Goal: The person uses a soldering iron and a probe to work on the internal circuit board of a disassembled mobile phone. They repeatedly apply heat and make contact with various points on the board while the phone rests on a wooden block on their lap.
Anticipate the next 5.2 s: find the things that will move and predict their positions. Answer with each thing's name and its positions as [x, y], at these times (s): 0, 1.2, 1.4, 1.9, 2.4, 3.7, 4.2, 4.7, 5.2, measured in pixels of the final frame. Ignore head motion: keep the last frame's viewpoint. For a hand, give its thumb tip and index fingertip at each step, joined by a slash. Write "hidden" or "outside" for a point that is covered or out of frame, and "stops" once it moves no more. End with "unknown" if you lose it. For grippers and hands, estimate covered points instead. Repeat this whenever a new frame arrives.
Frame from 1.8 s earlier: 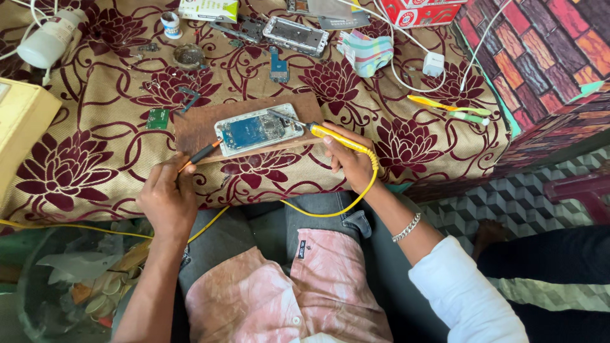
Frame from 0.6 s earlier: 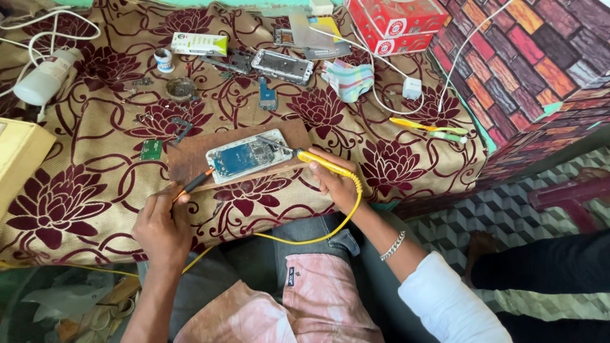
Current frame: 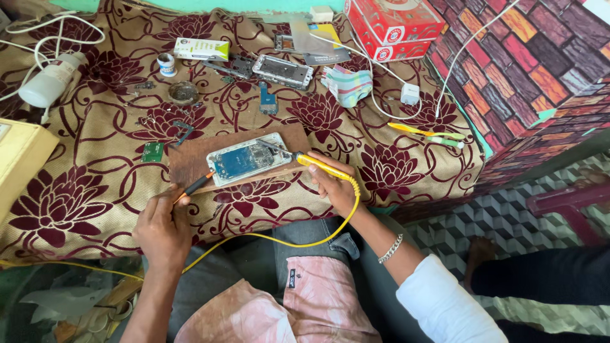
yellow soldering iron: [307, 160] [310, 163] [308, 163] [308, 167] [307, 169] [286, 183] [276, 193] [300, 173] [321, 150]
black and orange probe screwdriver: [195, 185] [184, 183] [174, 179] [190, 198] [181, 195] [200, 188] stops
left hand: [185, 196]/[179, 190] [174, 193]/[165, 193] [158, 190]/[158, 192] [172, 193]/[166, 203] [166, 187]/[155, 204] [184, 212]/[190, 204] [178, 212]/[184, 196] [183, 207]/[188, 196] [186, 203]/[185, 195]
right hand: [311, 168]/[309, 154] [317, 167]/[310, 156] [317, 168]/[310, 157] [319, 169]/[311, 160] [318, 171]/[309, 162] [298, 189]/[288, 177] [286, 207]/[274, 192] [308, 185]/[302, 171] [335, 158]/[326, 145]

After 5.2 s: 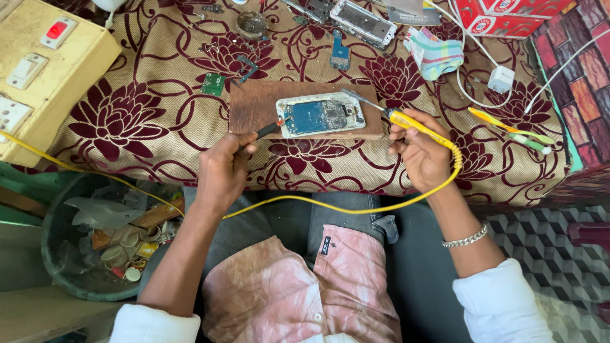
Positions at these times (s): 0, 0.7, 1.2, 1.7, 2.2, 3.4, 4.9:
yellow soldering iron: [399, 118] [395, 126] [393, 126] [408, 120] [414, 121] [416, 123] [411, 126]
right hand: [414, 130]/[406, 114] [420, 125]/[398, 119] [418, 125]/[395, 119] [443, 117]/[411, 112] [452, 118]/[417, 115] [454, 119]/[421, 117] [429, 119]/[421, 120]

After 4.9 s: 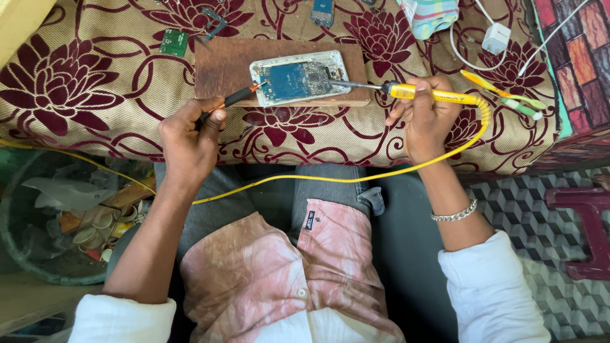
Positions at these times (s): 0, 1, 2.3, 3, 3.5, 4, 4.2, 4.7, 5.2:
left hand: [225, 110]/[221, 102] [225, 112]/[222, 102] [229, 122]/[236, 110] [228, 122]/[233, 113] [231, 121]/[234, 110] [229, 121]/[234, 107] [229, 122]/[235, 107] [232, 120]/[235, 107] [235, 117]/[232, 109]
right hand: [421, 82]/[412, 84] [427, 78]/[400, 95] [421, 82]/[402, 93] [428, 80]/[405, 91] [442, 75]/[407, 89] [442, 74]/[405, 92] [442, 73]/[404, 91] [434, 75]/[401, 92] [439, 75]/[403, 91]

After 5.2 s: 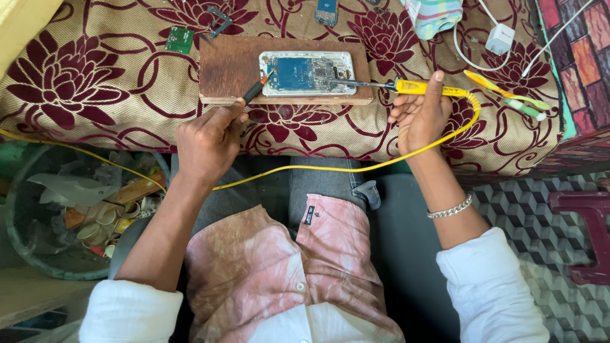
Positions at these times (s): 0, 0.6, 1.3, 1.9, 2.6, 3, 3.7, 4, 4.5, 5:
yellow soldering iron: [407, 87] [406, 86] [391, 93] [381, 105] [403, 89] [400, 87] [383, 87] [397, 86] [396, 85] [392, 82]
black and orange probe screwdriver: [253, 91] [253, 93] [252, 93] [252, 91] [252, 91] [250, 89] [261, 95] [256, 91] [241, 95] [228, 91]
opened white phone with blue circuit board: [308, 73] [308, 73] [308, 73] [307, 72] [304, 66] [304, 66] [304, 61] stops
left hand: [243, 114]/[241, 106] [241, 116]/[241, 107] [244, 115]/[240, 108] [241, 115]/[241, 109] [245, 113]/[240, 102] [241, 112]/[237, 97] [242, 113]/[244, 100] [240, 107]/[238, 96] [216, 105]/[217, 98] [210, 100]/[216, 104]
right hand: [445, 76]/[409, 92] [443, 70]/[410, 98] [411, 78]/[415, 100] [396, 104]/[394, 111] [439, 82]/[413, 87] [435, 78]/[403, 90] [414, 82]/[388, 87] [436, 79]/[400, 84] [432, 74]/[394, 78] [429, 68]/[388, 89]

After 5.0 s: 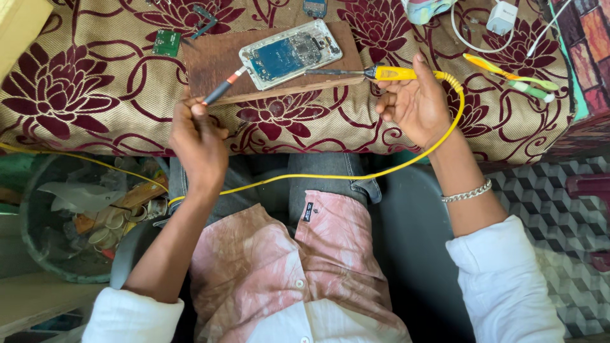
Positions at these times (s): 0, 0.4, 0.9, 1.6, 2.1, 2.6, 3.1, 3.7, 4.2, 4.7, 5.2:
yellow soldering iron: [386, 72] [390, 79] [382, 77] [378, 76] [385, 85] [380, 83] [375, 83] [374, 80] [373, 84] [375, 80] [370, 84]
black and orange probe screwdriver: [217, 92] [177, 83] [210, 90] [237, 96] stops
opened white phone with blue circuit board: [291, 54] [289, 76] [287, 78] [283, 76] [277, 83] stops
brown wooden block: [273, 63] [272, 87] [272, 86] [267, 84] stops
left hand: [199, 102]/[207, 106] [159, 102]/[179, 109] [188, 101]/[188, 98] [221, 112]/[219, 103] [221, 109]/[217, 100] stops
right hand: [423, 55]/[382, 79] [420, 64]/[384, 83] [414, 65]/[378, 81] [409, 69]/[384, 80] [414, 76]/[392, 85] [418, 68]/[385, 84] [402, 72]/[378, 88] [402, 71]/[379, 84] [401, 73]/[379, 86] [407, 71]/[380, 80] [397, 74]/[375, 83]

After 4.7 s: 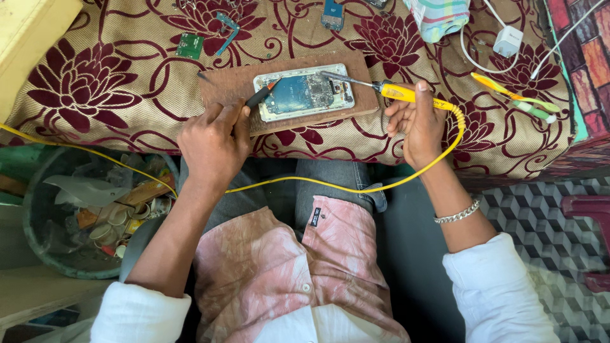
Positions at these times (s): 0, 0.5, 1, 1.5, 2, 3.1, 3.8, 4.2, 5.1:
yellow soldering iron: [392, 91] [387, 94] [387, 95] [389, 96] [393, 103] [393, 104] [387, 103] stops
right hand: [424, 84]/[396, 91] [414, 87]/[391, 94] [413, 87]/[390, 95] [415, 88]/[392, 95] [419, 90]/[395, 97] [416, 93]/[399, 96] [411, 92]/[392, 100] stops

